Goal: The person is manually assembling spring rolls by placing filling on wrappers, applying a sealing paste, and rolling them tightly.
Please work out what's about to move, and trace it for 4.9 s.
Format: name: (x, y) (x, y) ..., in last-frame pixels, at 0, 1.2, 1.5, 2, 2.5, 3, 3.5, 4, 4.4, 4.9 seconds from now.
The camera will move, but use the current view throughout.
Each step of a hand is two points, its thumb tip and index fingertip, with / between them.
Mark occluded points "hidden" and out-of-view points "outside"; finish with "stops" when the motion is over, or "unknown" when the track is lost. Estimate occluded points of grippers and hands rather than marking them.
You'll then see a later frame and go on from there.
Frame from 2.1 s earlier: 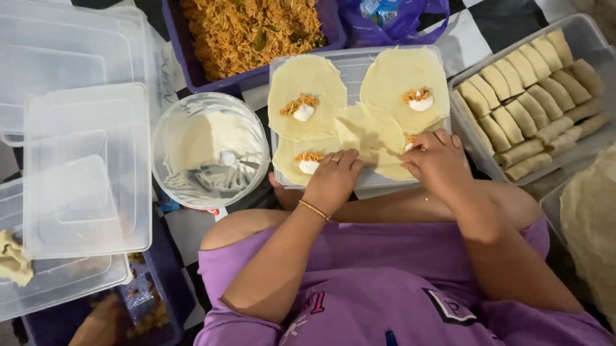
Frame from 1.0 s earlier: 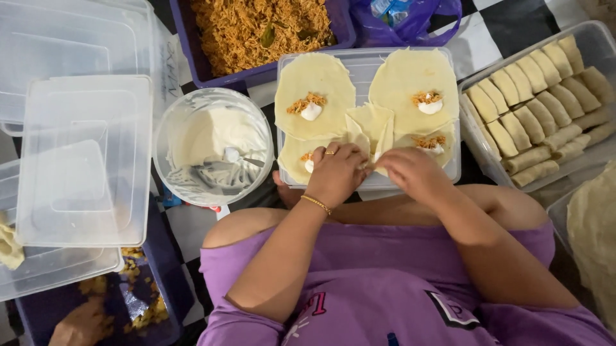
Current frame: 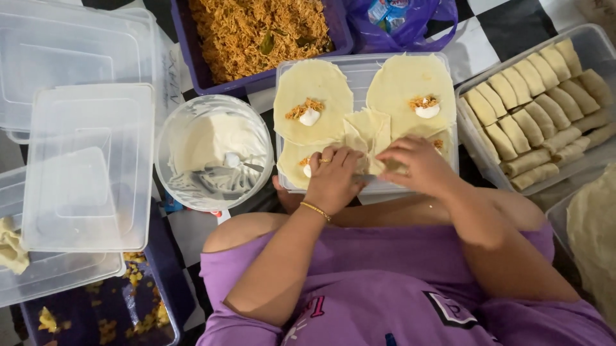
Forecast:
spring roll wrapper with filling: (368, 146) (368, 135) (369, 117) (369, 116) (370, 105) (394, 131) (387, 113) (441, 90) outside (599, 132)
left hand: (363, 185)/(361, 154) (357, 147)/(351, 142) (355, 124)/(362, 124) (354, 116)/(352, 108) (357, 111)/(355, 99) (379, 98)/(410, 111) (338, 103)/(393, 94) (389, 101)/(458, 119) (332, 134)/(343, 111) (246, 91)/(251, 87)
right hand: (380, 175)/(380, 160) (385, 152)/(382, 139) (387, 127)/(378, 124) (389, 121)/(387, 115) (384, 116)/(380, 97) (389, 100)/(387, 91) (367, 145)/(392, 85) (474, 76)/(440, 66) outside (573, 151)/(585, 141)

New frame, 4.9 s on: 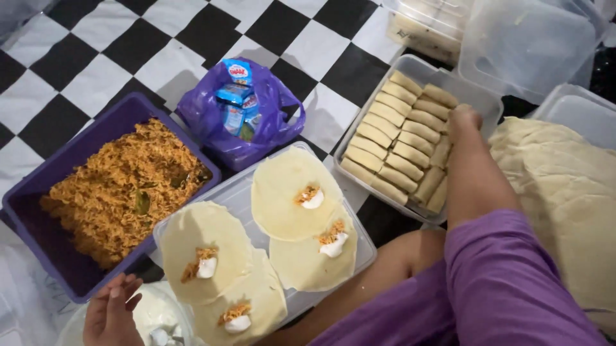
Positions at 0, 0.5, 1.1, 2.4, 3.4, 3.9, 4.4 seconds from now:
pinch of orange noodle filling: hidden hidden hidden (140, 203) (123, 199) (193, 271) (193, 275)
left hand: (115, 292)/(120, 283) (163, 291)/(153, 288) (179, 285)/(184, 273) (170, 292)/(165, 285) (169, 295)/(163, 286) (205, 303)/(197, 293) (192, 299)/(194, 297)
right hand: (455, 134)/(458, 121) (317, 120)/(310, 103) (199, 263)/(185, 264) (145, 204)/(146, 204) (117, 201)/(120, 198) (212, 270)/(204, 267) (217, 282)/(211, 278)

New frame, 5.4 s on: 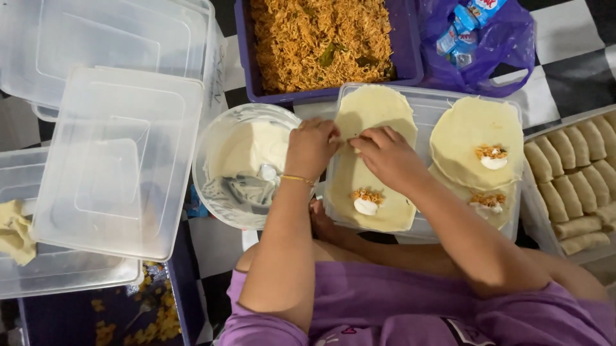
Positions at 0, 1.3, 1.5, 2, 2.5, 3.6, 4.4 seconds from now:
spring roll wrapper with filling: (373, 123) (374, 123) (373, 123) (372, 120) (375, 110) (384, 90) (410, 109)
left hand: (338, 143)/(333, 138) (366, 160)/(366, 130) (359, 154)/(361, 139) (363, 129)/(354, 128) (360, 114)/(356, 106) (364, 94)/(364, 74) (379, 80)/(414, 92)
right hand: (361, 153)/(355, 142) (385, 149)/(383, 145) (378, 152)/(378, 132) (383, 132)/(383, 127) (394, 117)/(393, 114) (400, 94)/(398, 90) (413, 100)/(417, 80)

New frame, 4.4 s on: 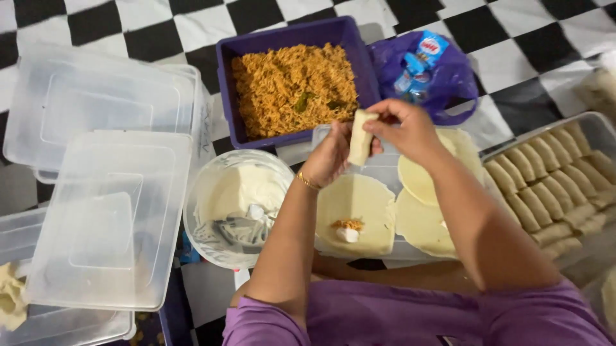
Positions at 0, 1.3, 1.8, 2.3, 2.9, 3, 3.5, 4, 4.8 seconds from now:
spring roll wrapper with filling: (361, 137) outside outside outside outside outside hidden hidden hidden
spring roll wrapper with filling: (354, 215) (354, 215) (354, 215) (354, 215) (359, 211) (359, 211) (358, 210) (357, 203) (357, 200)
left hand: (335, 116)/(369, 123) (290, 187)/(289, 181) (282, 189)/(284, 182) (326, 226)/(317, 219) (337, 247)/(332, 239) (341, 251)/(334, 240) (346, 240)/(334, 235) (341, 233)/(330, 231) (321, 219)/(319, 219)
right hand: (368, 131)/(369, 114) outside (606, 216)/outside (569, 157)/(592, 144) (381, 273)/(384, 258) (381, 266)/(384, 258) (370, 267)/(377, 251) (378, 226)/(376, 222) (346, 232)/(341, 224)

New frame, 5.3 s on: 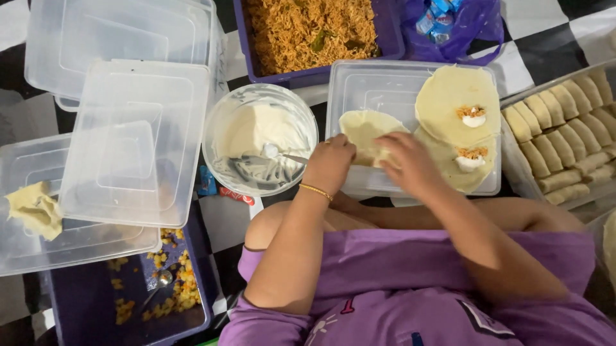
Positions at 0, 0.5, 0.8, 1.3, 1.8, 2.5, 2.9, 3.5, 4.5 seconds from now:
spring roll wrapper with filling: (371, 138) (375, 138) (368, 136) (367, 137) (366, 135) (370, 126) (372, 112) (383, 111) (431, 146)
left hand: (343, 154)/(350, 155) (362, 166)/(363, 157) (353, 161)/(350, 149) (351, 155)/(353, 143) (348, 144)/(350, 136) (349, 132)/(355, 119) (356, 105)/(351, 106) (390, 111)/(393, 93) (429, 160)/(437, 117)
right hand: (382, 163)/(377, 140) (396, 156)/(395, 151) (375, 158)/(371, 153) (372, 164)/(369, 141) (380, 156)/(375, 138) (380, 138)/(374, 120) (388, 128)/(383, 106) (376, 148)/(389, 92) (428, 145)/(424, 135)

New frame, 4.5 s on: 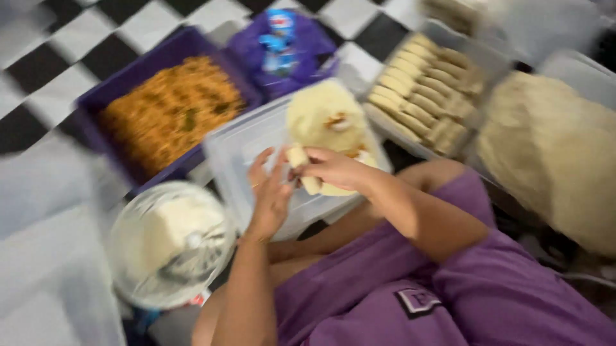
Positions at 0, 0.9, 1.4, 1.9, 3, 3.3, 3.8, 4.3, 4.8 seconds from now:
spring roll wrapper with filling: (303, 169) (397, 93) (444, 45) (440, 37) hidden hidden hidden hidden (415, 43)
pinch of orange noodle filling: hidden hidden hidden hidden hidden (214, 125) (193, 114) (257, 92) (337, 131)
left hand: (290, 191)/(286, 149) (275, 181)/(267, 164) (265, 180)/(261, 168) (274, 172)/(269, 163) (305, 169)/(300, 159) (310, 177)/(306, 175) (311, 174)/(305, 170) (301, 168)/(298, 159) (312, 167)/(308, 158)
right hand: (296, 172)/(290, 164) (398, 103)/(401, 95) (448, 52)/(454, 39) (440, 42)/(445, 20) (249, 108)/(239, 105) (219, 133)/(225, 125) (191, 122)/(195, 111) (258, 89)/(260, 83) (346, 134)/(344, 125)

